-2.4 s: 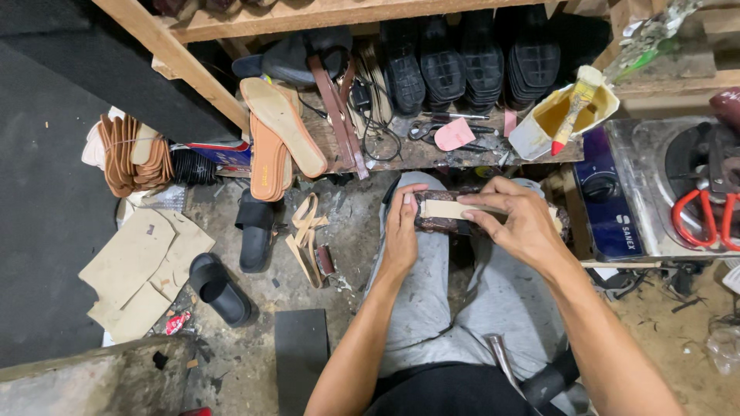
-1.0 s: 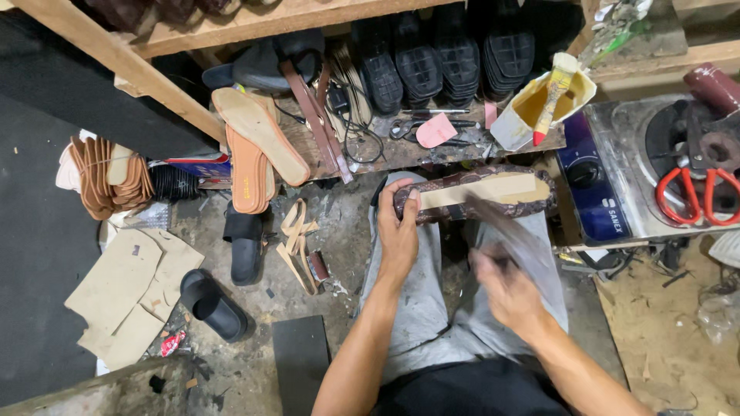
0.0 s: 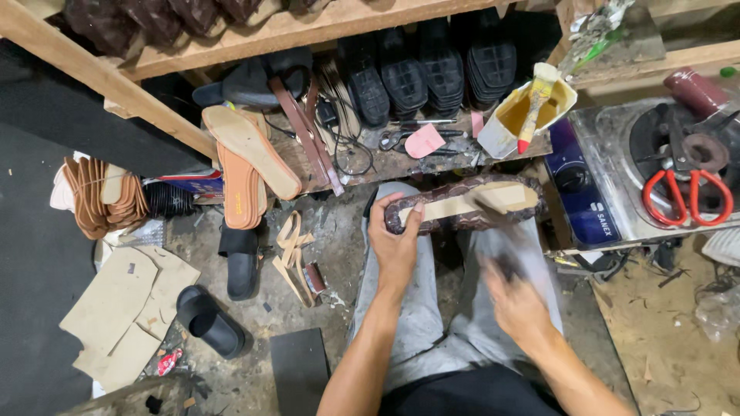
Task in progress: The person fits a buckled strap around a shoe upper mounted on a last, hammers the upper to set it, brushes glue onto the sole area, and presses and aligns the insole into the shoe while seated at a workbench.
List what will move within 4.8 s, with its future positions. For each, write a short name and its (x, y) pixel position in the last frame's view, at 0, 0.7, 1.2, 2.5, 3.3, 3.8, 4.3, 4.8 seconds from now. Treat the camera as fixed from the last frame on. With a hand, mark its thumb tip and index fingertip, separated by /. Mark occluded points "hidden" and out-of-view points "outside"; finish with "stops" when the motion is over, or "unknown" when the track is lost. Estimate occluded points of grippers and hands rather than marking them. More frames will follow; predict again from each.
brown patterned shoe on a last with beige insole: (462, 205) (462, 207) (459, 207) (464, 205) (459, 202) (460, 202) (482, 226) (507, 249)
cobbler's hammer with black handle: (506, 252) (600, 280) (576, 224) (449, 246) (540, 246) (631, 260) (548, 370) (563, 372)
left hand: (418, 208)/(401, 196) (415, 212)/(397, 199) (413, 212)/(397, 197) (435, 234)/(402, 195) (430, 235)/(395, 198) (430, 233)/(397, 195) (457, 257)/(445, 215) (517, 256)/(495, 210)
right hand: (506, 267)/(500, 260) (546, 257)/(535, 261) (552, 239)/(550, 245) (443, 267)/(446, 248) (517, 253)/(531, 227) (586, 236)/(576, 245) (569, 354)/(562, 356) (512, 329)/(535, 281)

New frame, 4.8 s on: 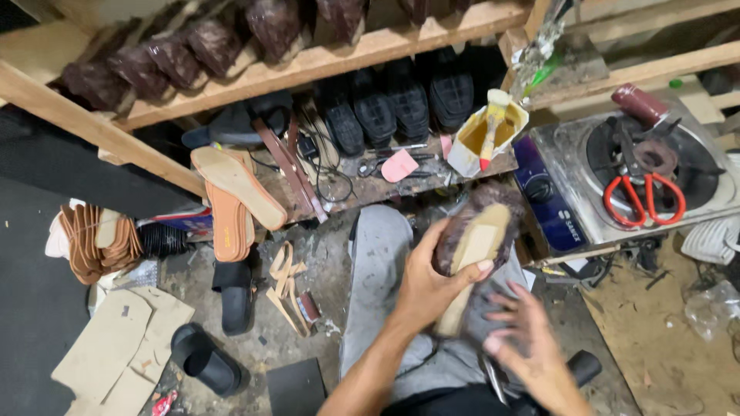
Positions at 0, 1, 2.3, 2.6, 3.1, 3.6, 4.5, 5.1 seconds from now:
brown patterned shoe on a last with beige insole: (474, 260) (436, 316) (439, 323) (429, 300) (420, 271) (424, 269) stops
left hand: (483, 266)/(461, 225) (404, 270)/(412, 238) (414, 282)/(417, 249) (416, 293)/(408, 254) (375, 244)/(396, 228) (384, 241)/(412, 234) stops
right hand: (494, 340)/(512, 291) (442, 390)/(466, 319) (444, 401)/(462, 323) (439, 378)/(455, 305) (432, 339)/(445, 284) (436, 322)/(446, 279) stops

